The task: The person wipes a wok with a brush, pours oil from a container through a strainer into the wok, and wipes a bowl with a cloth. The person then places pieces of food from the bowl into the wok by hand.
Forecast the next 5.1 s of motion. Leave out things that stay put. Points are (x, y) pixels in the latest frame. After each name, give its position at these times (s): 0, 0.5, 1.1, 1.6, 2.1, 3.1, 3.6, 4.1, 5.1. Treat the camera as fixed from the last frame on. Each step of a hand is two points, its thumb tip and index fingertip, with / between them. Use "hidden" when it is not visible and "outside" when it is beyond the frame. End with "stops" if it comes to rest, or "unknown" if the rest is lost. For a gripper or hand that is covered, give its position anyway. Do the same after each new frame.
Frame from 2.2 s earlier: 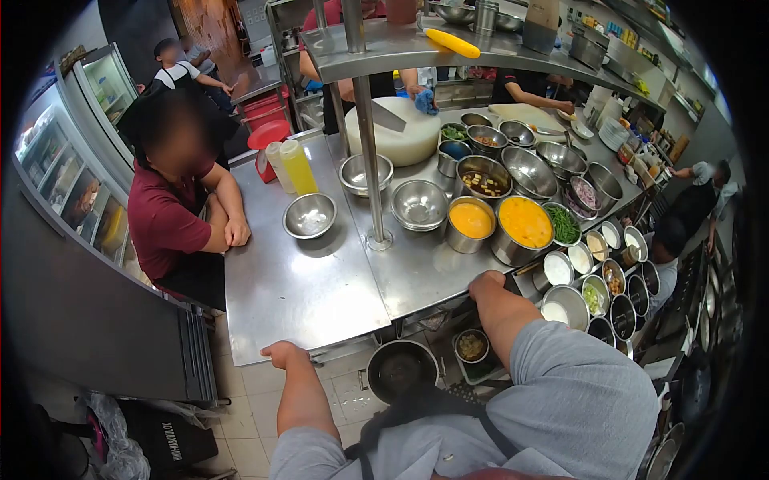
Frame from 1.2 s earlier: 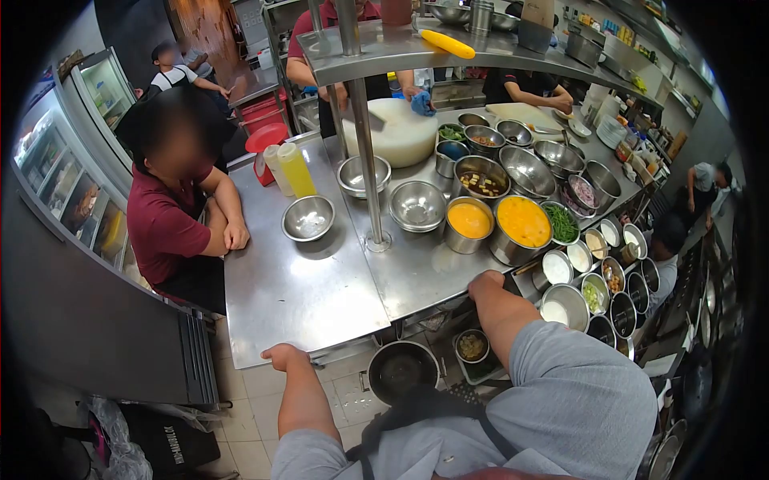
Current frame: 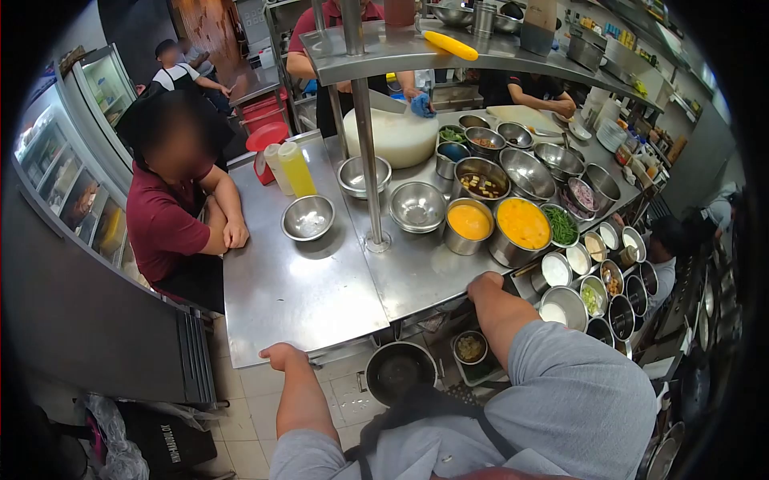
left hand: (262, 355)/(283, 354) (262, 355)/(284, 354) (262, 353)/(282, 353) (262, 354)/(283, 354) (261, 355)/(283, 353) (263, 355)/(284, 354) (259, 353)/(281, 351) (276, 343)/(266, 352) (295, 366)/(291, 360)
right hand: (474, 291)/(476, 289) (473, 290)/(475, 289) (473, 294)/(475, 291) (471, 290)/(473, 290) (472, 291)/(475, 290) (474, 293)/(477, 292) (475, 295)/(478, 287) (477, 291)/(479, 290) (502, 282)/(484, 281)

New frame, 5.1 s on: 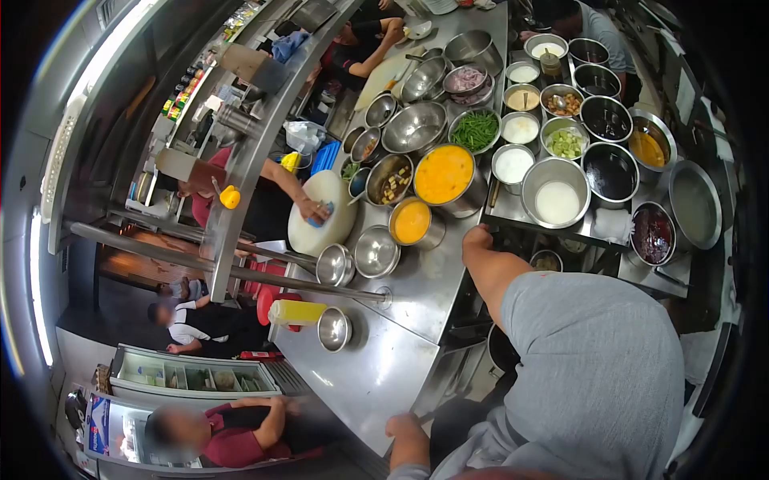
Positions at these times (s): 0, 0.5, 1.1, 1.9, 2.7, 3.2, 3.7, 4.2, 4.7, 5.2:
left hand: (414, 422)/(411, 420) (413, 421)/(409, 421) (414, 417)/(407, 421) (402, 428)/(410, 426) (393, 435)/(406, 424) (390, 435)/(405, 424) (395, 434)/(409, 426) (393, 431)/(407, 423) (386, 436)/(399, 421) (384, 435)/(400, 420)
right hand: (486, 222)/(476, 235) (486, 223)/(478, 235) (486, 226)/(480, 234) (485, 224)/(482, 233) (487, 225)/(483, 233) (482, 225)/(481, 233) (485, 226)/(480, 233) (486, 224)/(482, 233) (474, 247)/(483, 243) (473, 241)/(484, 234)

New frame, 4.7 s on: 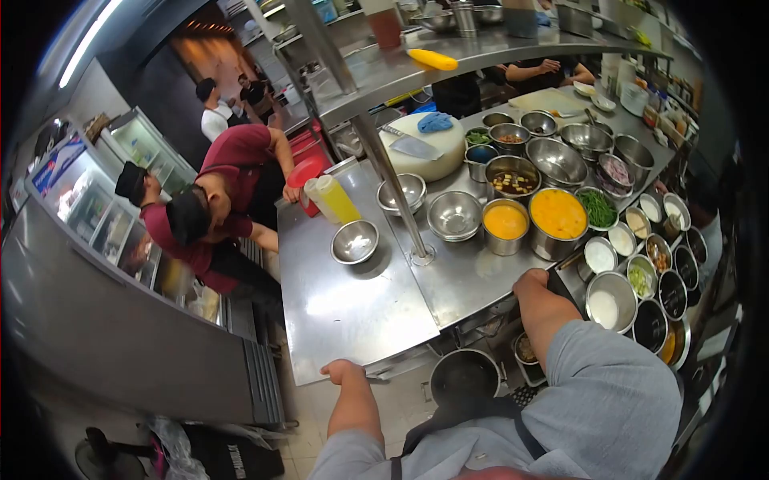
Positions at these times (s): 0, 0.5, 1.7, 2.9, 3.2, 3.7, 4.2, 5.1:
left hand: (322, 372)/(341, 367) (322, 370)/(343, 367) (322, 370)/(343, 368) (322, 370)/(342, 368) (322, 371)/(342, 367) (322, 370)/(342, 369) (323, 372)/(342, 369) (353, 375)/(346, 371)
right hand: (518, 284)/(525, 287) (521, 279)/(530, 281) (522, 289)/(524, 286) (523, 289)/(527, 292) (522, 288)/(525, 288) (524, 289)/(527, 287) (522, 288)/(530, 289) (544, 364)/(531, 372)

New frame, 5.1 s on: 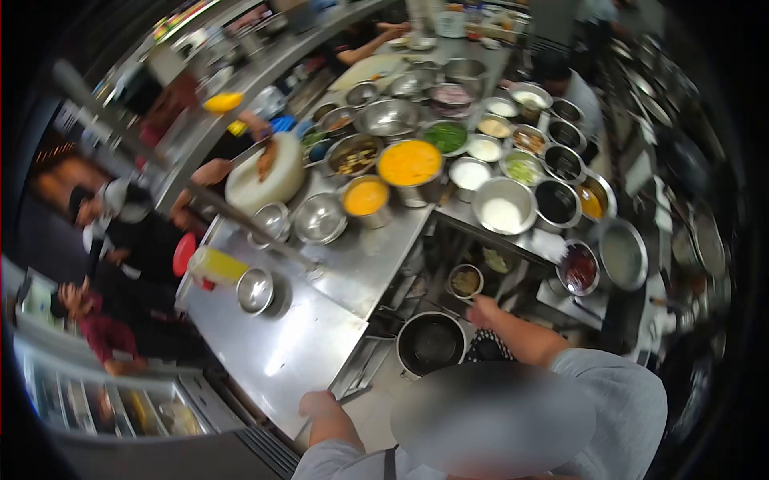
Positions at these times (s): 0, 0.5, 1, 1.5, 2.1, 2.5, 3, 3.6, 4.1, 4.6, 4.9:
left hand: (329, 401)/(322, 402) (367, 365)/(362, 361) (508, 343)/(494, 336) (448, 361)/(436, 370) (467, 319)/(457, 328) (433, 325)/(432, 335) (234, 222)/(218, 238) (237, 199)/(243, 208) (237, 199)/(247, 210) (237, 199)/(248, 210) (235, 202)/(242, 211)
right hand: (479, 290)/(473, 303) (572, 416)/(570, 417) (569, 402)/(566, 402) (569, 396)/(568, 397) (598, 325)/(596, 328) (581, 327)/(580, 330) (577, 354)/(577, 357) (564, 370)/(565, 369) (571, 366)/(570, 370) (566, 376)/(569, 377) (566, 373)/(568, 375)

